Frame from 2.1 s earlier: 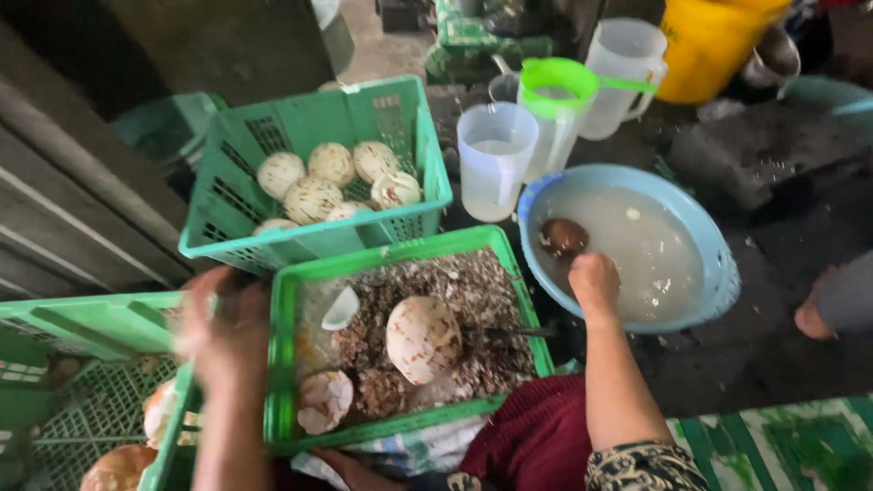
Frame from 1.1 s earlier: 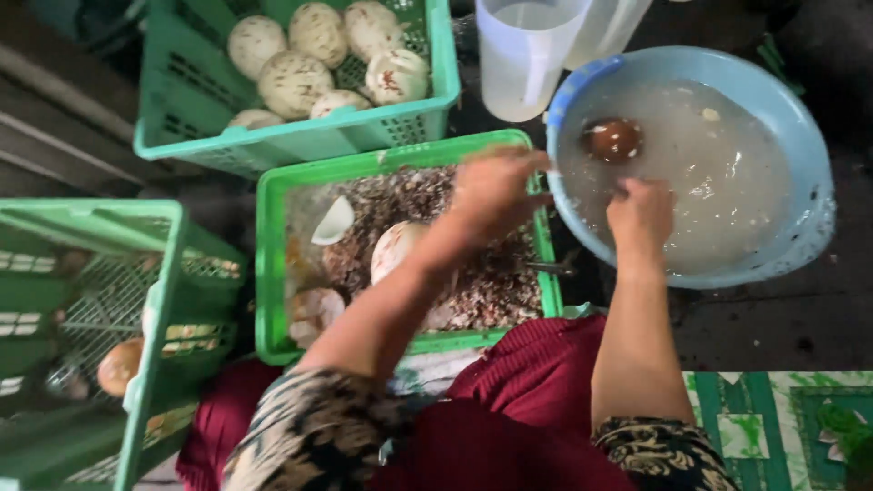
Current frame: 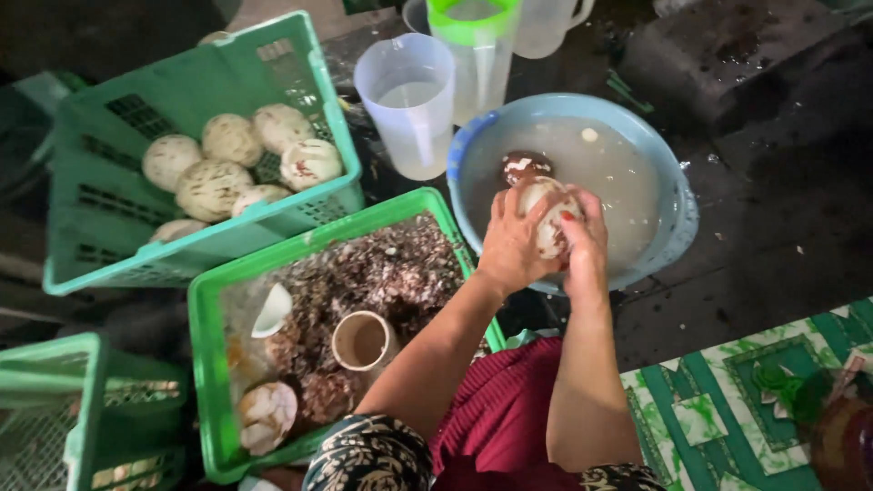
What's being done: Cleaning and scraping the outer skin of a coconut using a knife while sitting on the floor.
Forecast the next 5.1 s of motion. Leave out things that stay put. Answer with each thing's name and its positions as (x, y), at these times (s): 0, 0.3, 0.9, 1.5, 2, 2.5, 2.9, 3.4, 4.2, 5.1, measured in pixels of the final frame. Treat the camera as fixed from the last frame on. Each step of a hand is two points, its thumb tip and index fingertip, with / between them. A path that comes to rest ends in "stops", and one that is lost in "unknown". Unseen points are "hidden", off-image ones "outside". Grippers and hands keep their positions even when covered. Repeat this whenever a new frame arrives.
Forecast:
large peeled white coconut with brown flecks: (548, 218) (533, 207) (537, 215) (557, 210) (553, 190) (561, 189) (558, 179) (449, 170) hidden hidden
small tan-brown coconut: outside outside outside outside outside outside outside outside outside (10, 459)
short cream plastic cylinder cup: (364, 342) (364, 342) (364, 342) (364, 342) (364, 342) (364, 342) (364, 342) (364, 342) (364, 342) (398, 345)
left hand: (559, 265)/(560, 197) (536, 253)/(550, 199) (535, 181)/(513, 197) (554, 202)/(528, 173) (548, 214)/(533, 147) (565, 211)/(549, 142) (560, 211)/(547, 134) (438, 181)/(394, 138) outside (60, 445)/outside
right hand: (564, 216)/(569, 188) (560, 233)/(563, 196) (569, 201)/(575, 201) (552, 216)/(603, 194) (541, 207)/(590, 164) (538, 219)/(594, 156) (546, 220)/(596, 146) (487, 229)/(544, 169) (480, 296)/(462, 291) (418, 369)/(417, 360)

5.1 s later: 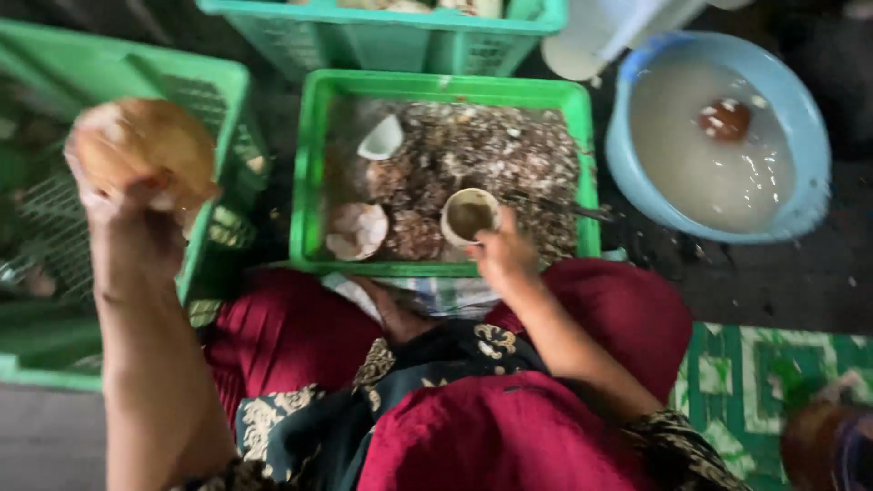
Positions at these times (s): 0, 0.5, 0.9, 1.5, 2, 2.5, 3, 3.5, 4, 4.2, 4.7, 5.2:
small tan-brown coconut: (143, 154) (479, 224) (485, 217) (483, 230) (490, 226) (490, 226) (484, 217) (485, 227) (477, 217) stops
dark-bladed knife: hidden hidden hidden hidden (663, 262) (611, 253) (487, 219) (484, 220) (482, 221) (482, 226) (486, 188) (488, 188)
left hand: (179, 167)/(113, 120) (499, 257)/(470, 189) (503, 240)/(456, 179) (500, 277)/(475, 181) (499, 264)/(488, 193) (507, 263)/(480, 190) (496, 244)/(478, 176) (490, 251)/(487, 192) (512, 257)/(477, 184) (468, 236)/(469, 185) (517, 260)/(483, 191) (497, 255)/(476, 185)
right hand: (474, 249)/(477, 240) (634, 249)/(633, 235) (617, 213)/(631, 233) (622, 246)/(630, 224) (692, 270)/(690, 274) (599, 280)/(609, 268) (500, 233)/(511, 199) (526, 200)/(521, 193) (488, 233)/(503, 197) (488, 239)/(500, 201) (489, 205)/(497, 199) (499, 205)/(504, 207)

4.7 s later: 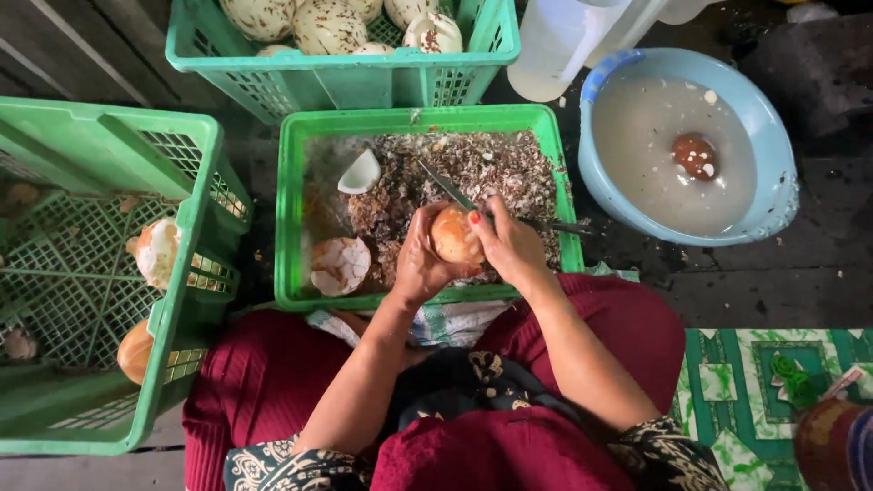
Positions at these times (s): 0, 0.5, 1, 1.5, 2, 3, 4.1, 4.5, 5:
dark-bladed knife: (461, 200) (464, 200) (456, 200) (462, 190) hidden hidden hidden (452, 185) (450, 219)
left hand: (494, 271)/(457, 203) (476, 267)/(450, 198) (471, 249)/(453, 194) (487, 258)/(447, 191) (482, 272)/(443, 191) (469, 272)/(423, 199) (482, 266)/(441, 195) (485, 265)/(448, 192) (484, 270)/(451, 196)
right hand: (465, 218)/(473, 211) (474, 217)/(482, 219) (464, 216)/(476, 208) (471, 199)/(469, 207) (485, 211)/(476, 217) (490, 209)/(481, 192) (479, 191)/(465, 188) (462, 208)/(468, 209) (476, 198)/(470, 210)

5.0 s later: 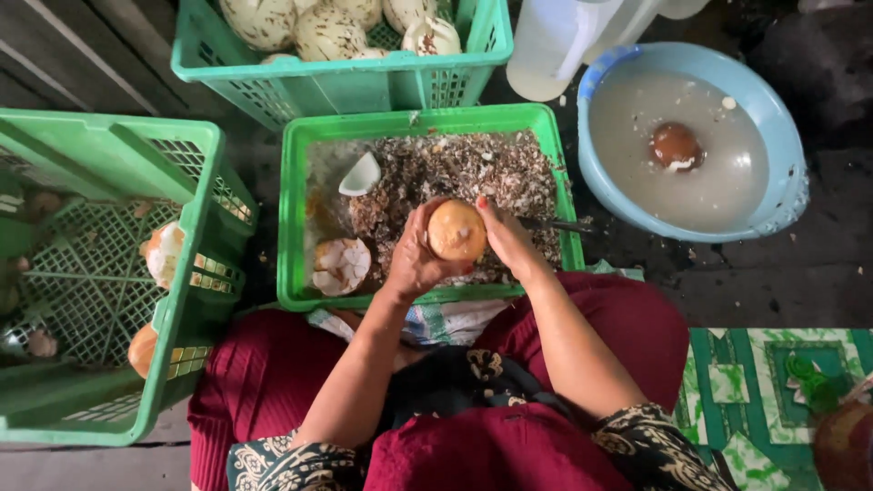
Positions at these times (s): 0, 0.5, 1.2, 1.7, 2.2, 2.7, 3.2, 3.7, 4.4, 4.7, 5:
dark-bladed knife: (450, 217) (449, 251) (456, 233) (457, 226) (454, 232) (458, 215) (462, 200) (465, 185) (466, 195) (448, 229) (453, 185)
left hand: (484, 266)/(450, 194) (479, 261)/(447, 191) (482, 249)/(444, 191) (482, 249)/(441, 186) (475, 252)/(439, 189) (464, 262)/(437, 196) (477, 266)/(431, 188) (484, 265)/(445, 197) stops
right hand: (475, 195)/(471, 208) (451, 258)/(476, 208) (454, 242)/(477, 210) (457, 239)/(476, 209) (454, 243)/(472, 209) (493, 201)/(473, 203) (471, 230)/(476, 202) (469, 207)/(478, 208) (472, 219)/(482, 213) (455, 244)/(479, 202) (463, 208)/(476, 203)

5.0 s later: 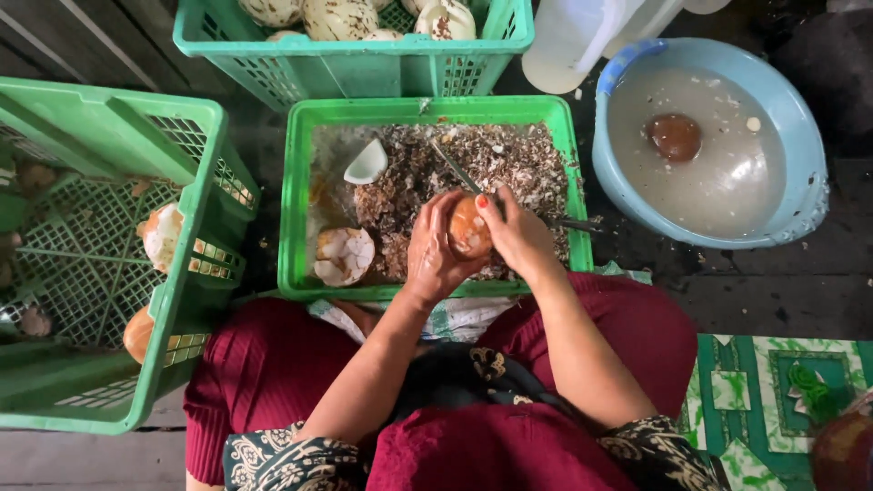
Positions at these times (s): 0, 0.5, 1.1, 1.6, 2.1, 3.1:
small tan-brown coconut: (469, 226) (469, 227) (458, 232) (459, 227) (463, 231) outside
dark-bladed knife: (467, 180) (477, 180) (457, 205) (464, 200) (471, 196) (557, 143)
left hand: (490, 262)/(464, 192) (497, 263)/(461, 188) (481, 251)/(451, 195) (493, 267)/(444, 190) (493, 258)/(456, 197) (439, 5)/outside
right hand: (476, 205)/(489, 200) (486, 205)/(483, 194) (468, 227)/(481, 206) (493, 198)/(479, 200) (479, 212)/(479, 202) (551, 172)/(551, 160)

